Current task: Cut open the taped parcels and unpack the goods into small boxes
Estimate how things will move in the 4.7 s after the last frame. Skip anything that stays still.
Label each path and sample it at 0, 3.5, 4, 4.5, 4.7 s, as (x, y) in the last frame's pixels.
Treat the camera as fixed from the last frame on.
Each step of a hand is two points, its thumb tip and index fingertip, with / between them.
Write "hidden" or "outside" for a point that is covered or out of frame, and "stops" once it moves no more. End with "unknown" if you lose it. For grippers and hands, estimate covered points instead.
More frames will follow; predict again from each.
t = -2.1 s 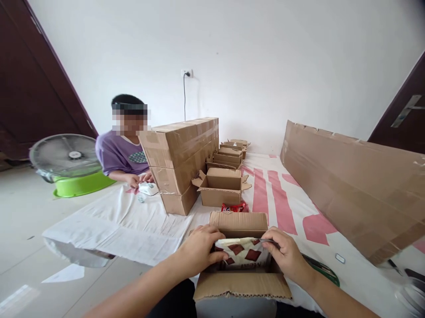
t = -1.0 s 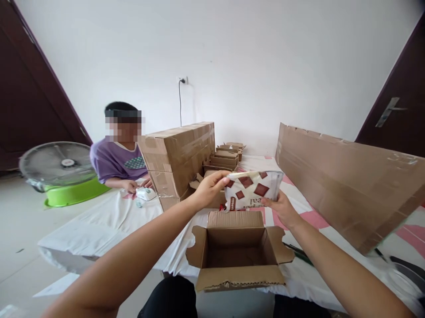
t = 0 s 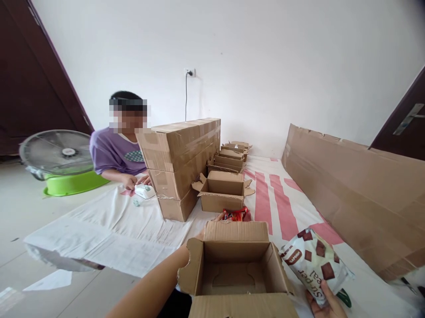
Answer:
white chocolate snack pouch: (316, 263) (314, 269) (299, 272) (255, 282) (228, 259)
small open cardboard box: (236, 269) (237, 263) (215, 222) stops
right hand: (321, 276)/(319, 265) (315, 283)/(317, 267) (302, 284)/(306, 269) (263, 290)/(265, 272) (239, 272)/(243, 255)

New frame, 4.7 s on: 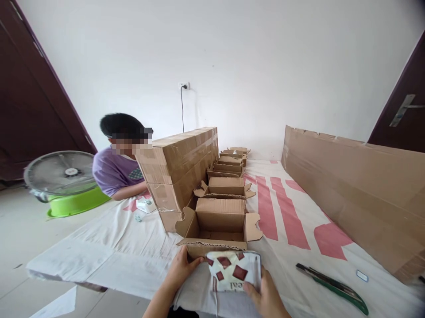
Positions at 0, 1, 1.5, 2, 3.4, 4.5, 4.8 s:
white chocolate snack pouch: (234, 270) (222, 270) (211, 255) stops
small open cardboard box: (216, 232) (220, 224) stops
left hand: (201, 256)/(193, 255) (202, 284)/(193, 259) (201, 263)/(188, 247) (203, 263)/(193, 250) (199, 262)/(198, 244) (145, 251)/(136, 244) (129, 256)/(130, 254)
right hand: (247, 284)/(249, 265) (243, 291)/(239, 268) (245, 293)/(239, 269) (244, 292)/(238, 277) (242, 292)/(238, 286) stops

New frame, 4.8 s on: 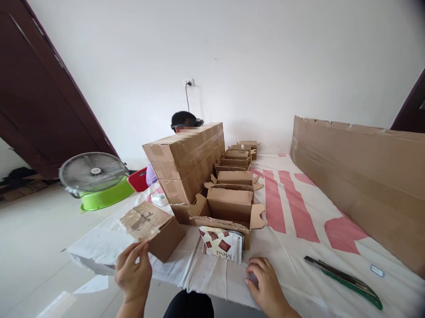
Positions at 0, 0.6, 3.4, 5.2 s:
white chocolate snack pouch: (221, 245) (221, 245) (227, 224) (230, 200)
small open cardboard box: (226, 216) (226, 216) (230, 202) (232, 185)
small taped parcel with black print: (153, 230) (153, 230) hidden (257, 280)
left hand: (145, 244)/(147, 242) (144, 241)/(144, 241) (229, 228)/(226, 233) unknown

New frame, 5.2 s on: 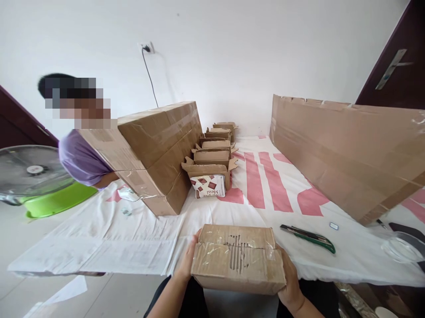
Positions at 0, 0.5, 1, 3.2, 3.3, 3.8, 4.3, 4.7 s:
small taped parcel with black print: (238, 256) (237, 256) (238, 246) stops
green utility knife: (309, 237) (309, 237) (309, 237) (283, 218) (286, 219) (290, 222) (294, 223) (304, 220)
right hand: (276, 265)/(271, 243) (275, 260)/(268, 244) (272, 242)/(265, 236) (284, 220)/(267, 225) (286, 220)/(270, 225) (288, 227)/(274, 228) (293, 228)/(279, 229) (303, 225)/(286, 226)

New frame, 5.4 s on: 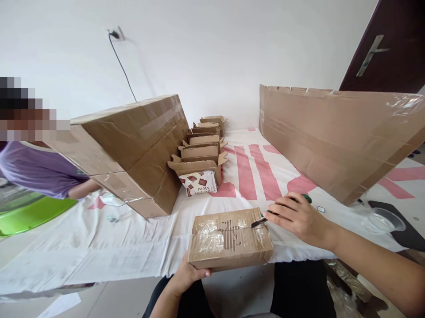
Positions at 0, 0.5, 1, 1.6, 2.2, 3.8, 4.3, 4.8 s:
small taped parcel with black print: (230, 238) (230, 239) (230, 238) (230, 238) (230, 238) (227, 240) (228, 244) (229, 250)
green utility knife: (281, 209) (292, 211) (285, 214) (292, 212) (287, 220) (301, 222) stops
right hand: (279, 215)/(266, 215) (289, 215)/(276, 216) (277, 218)/(266, 219) (290, 216)/(275, 219) (288, 219)/(279, 216) (298, 237)/(295, 226) (284, 263)/(277, 254) (266, 265)/(259, 265)

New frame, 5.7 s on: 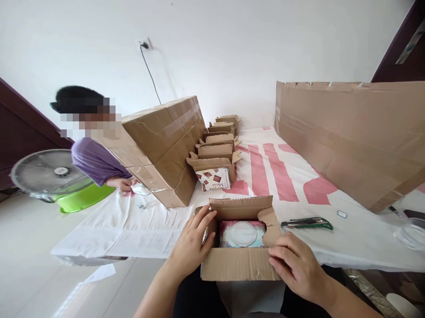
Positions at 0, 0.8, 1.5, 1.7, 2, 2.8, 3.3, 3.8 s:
left hand: (210, 231)/(217, 214) (202, 232)/(203, 215) (197, 237)/(201, 220) (198, 239)/(204, 218) (201, 222)/(201, 213) (229, 231)/(230, 233) (225, 233)/(232, 228) (222, 232)/(224, 228)
right hand: (276, 256)/(270, 255) (292, 233)/(280, 224) (287, 252)/(278, 222) (277, 262)/(278, 222) (275, 250)/(277, 223) (277, 254)/(281, 227) stops

